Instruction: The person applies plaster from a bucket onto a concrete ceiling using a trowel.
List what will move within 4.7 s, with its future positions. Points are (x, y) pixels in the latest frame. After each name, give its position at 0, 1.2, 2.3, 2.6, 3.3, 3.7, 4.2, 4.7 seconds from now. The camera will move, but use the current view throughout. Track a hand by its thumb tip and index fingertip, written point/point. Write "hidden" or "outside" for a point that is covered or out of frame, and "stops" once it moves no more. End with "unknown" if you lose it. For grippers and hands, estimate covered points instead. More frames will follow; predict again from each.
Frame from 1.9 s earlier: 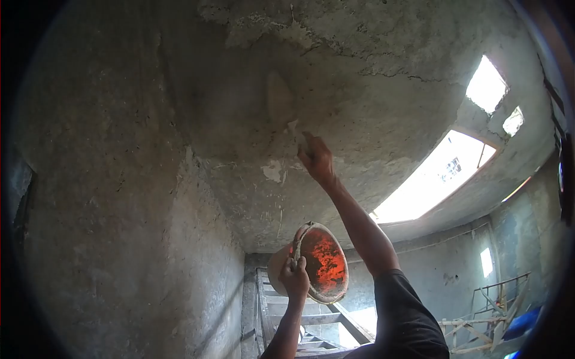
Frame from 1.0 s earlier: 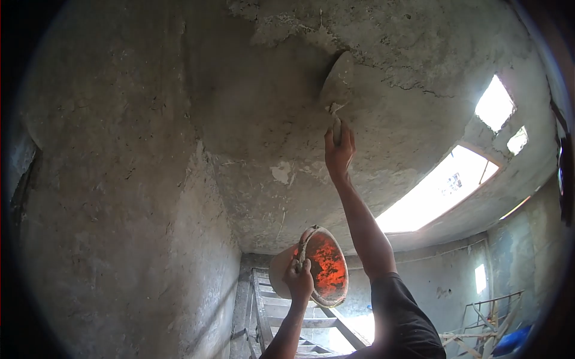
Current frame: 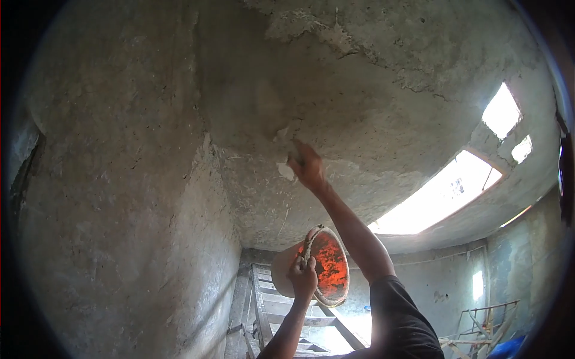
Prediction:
pointed metal trowel: (279, 123) (264, 118) (307, 83) (247, 106) (245, 107) (329, 92) (290, 96) (259, 125)
right hand: (290, 157)/(295, 138) (278, 147)/(285, 132) (298, 117)/(310, 106) (263, 137)/(267, 122) (258, 140)/(263, 126) (311, 119)/(320, 115) (289, 133)/(297, 122) (273, 154)/(278, 142)

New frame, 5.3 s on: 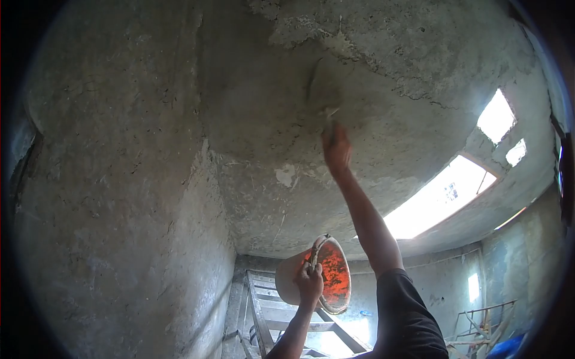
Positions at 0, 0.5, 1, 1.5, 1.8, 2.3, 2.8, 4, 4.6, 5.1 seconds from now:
pointed metal trowel: (326, 101) (347, 98) (309, 97) (291, 135) (344, 94) (294, 108) (310, 143) (309, 133) (259, 113) (273, 107)
right hand: (325, 132)/(333, 122) (338, 125)/(345, 121) (309, 132)/(316, 123) (302, 165)/(306, 153) (339, 121)/(346, 115) (299, 144)/(305, 134) (318, 170)/(323, 160) (309, 165)/(315, 156) (267, 147)/(271, 137) (282, 131)/(287, 128)

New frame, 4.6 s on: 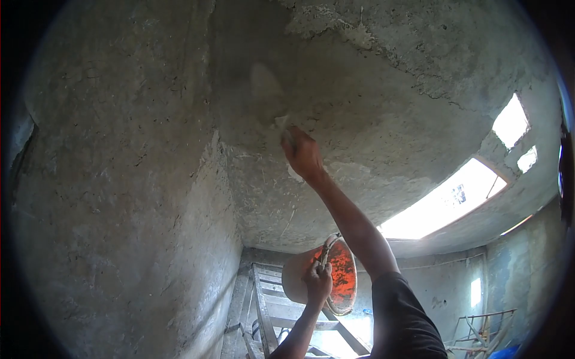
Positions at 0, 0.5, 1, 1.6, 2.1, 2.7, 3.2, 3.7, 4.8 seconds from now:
orange plastic plaster bucket: (321, 276) (318, 275) (316, 276) (322, 276) (355, 293) (384, 326) (388, 335) (386, 337) (380, 344)
pointed metal trowel: (273, 105) (289, 99) (317, 78) (341, 181) (372, 324) (355, 312) (362, 321) (378, 329) (361, 326)
left hand: (329, 264)/(325, 271) (329, 263)/(324, 271) (329, 263)/(324, 272) (330, 263)/(325, 269) (340, 289)/(327, 293) (361, 342)/(356, 330) (363, 353)/(357, 347) (356, 357)/(351, 350) outside/(344, 348)
right hand: (281, 141)/(285, 130) (297, 125)/(302, 121) (309, 104)/(314, 104) (358, 202)/(343, 215) (382, 340)/(384, 333) (359, 331)/(361, 325) (364, 339)/(363, 327) (387, 347)/(387, 331) (367, 345)/(372, 335)

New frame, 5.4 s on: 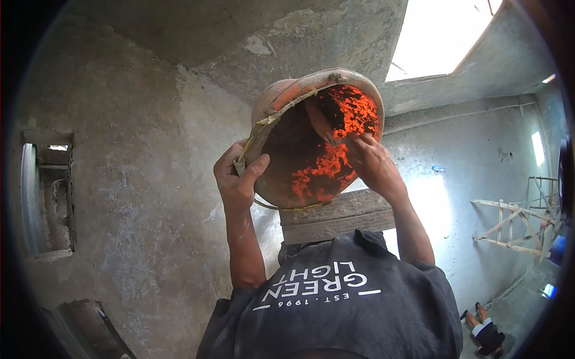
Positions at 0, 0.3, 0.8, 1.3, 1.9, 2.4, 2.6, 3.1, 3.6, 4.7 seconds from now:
orange plastic plaster bucket: (313, 139) (310, 135) (316, 134) (318, 134) (315, 131) (318, 132) (320, 131) (322, 130) (308, 108) (312, 104)
pointed metal trowel: (327, 133) (319, 149) (318, 153) (327, 148) (320, 144) (318, 158) (316, 160) (302, 154) (334, 134) outside
left hand: (263, 158)/(258, 148) (263, 153)/(257, 142) (262, 153)/(257, 142) (274, 154)/(270, 145) (282, 158)/(271, 167) (266, 161)/(248, 163) (273, 164)/(255, 168) (266, 160)/(252, 156) (250, 136)/(243, 126) (310, 101)/(306, 109)
right hand: (353, 155)/(350, 141) (350, 175)/(346, 164) (349, 184)/(344, 170) (343, 171)/(343, 160) (339, 164)/(341, 159) (340, 163)/(333, 164) (335, 167)/(325, 169) (329, 167)/(317, 164) (368, 182)/(346, 171) outside

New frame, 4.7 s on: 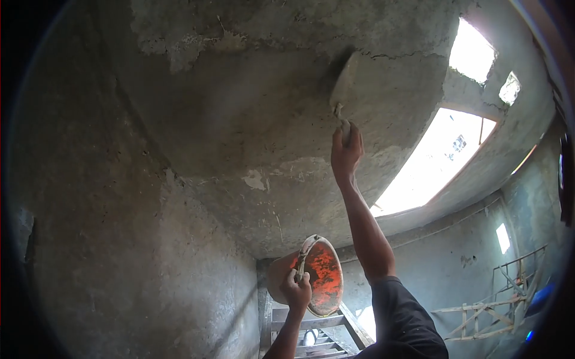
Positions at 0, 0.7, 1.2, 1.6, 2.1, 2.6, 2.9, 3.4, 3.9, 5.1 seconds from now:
pointed metal trowel: (341, 97) (338, 88) (332, 89) (289, 114) (312, 101) (373, 81) (302, 108) (319, 80) (316, 72) (313, 88)
right hand: (339, 129)/(350, 122) (332, 118)/(343, 112) (329, 125)/(341, 115) (304, 148)/(311, 132) (316, 138)/(325, 124) (364, 111)/(375, 104) (322, 142)/(331, 126) (316, 117)/(327, 107) (312, 109)/(325, 99) (301, 121)/(316, 112)

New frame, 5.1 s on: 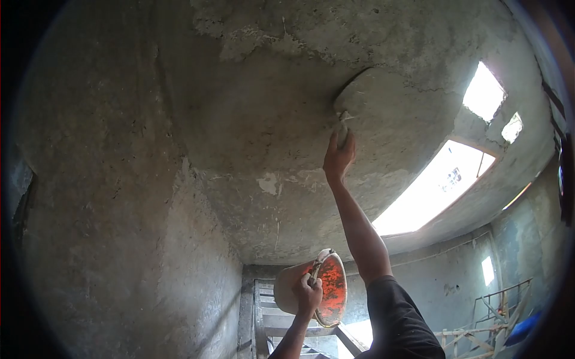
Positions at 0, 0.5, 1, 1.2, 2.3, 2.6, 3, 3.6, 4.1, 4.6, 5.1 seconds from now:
orange plastic plaster bucket: (313, 288) (307, 286) (330, 292) (346, 316) (358, 327) (347, 324) (349, 327) (349, 331) (346, 332) (352, 337) (353, 334)
pointed metal trowel: (350, 105) (309, 209) (359, 324) (344, 316) (342, 325) (337, 333) (352, 321) (335, 329) (342, 345) (342, 328) (360, 323)
left hand: (319, 279)/(312, 284) (315, 278)/(309, 277) (299, 305)/(291, 294) (305, 332)/(300, 320) (319, 348)/(308, 324) (303, 346)/(292, 318) (305, 347)/(293, 321) (306, 347)/(298, 325) (300, 347)/(293, 325) (306, 352)/(303, 332) (303, 349)/(301, 332)
right hand: (334, 133)/(348, 128) (323, 242)/(331, 233) (376, 348)/(382, 333) (359, 345)/(364, 324) (344, 351)/(343, 340) (358, 347)/(350, 337) (369, 337)/(370, 315) (348, 352)/(350, 336) (366, 358)/(362, 344) (358, 348)/(361, 330) (375, 347)/(380, 321)

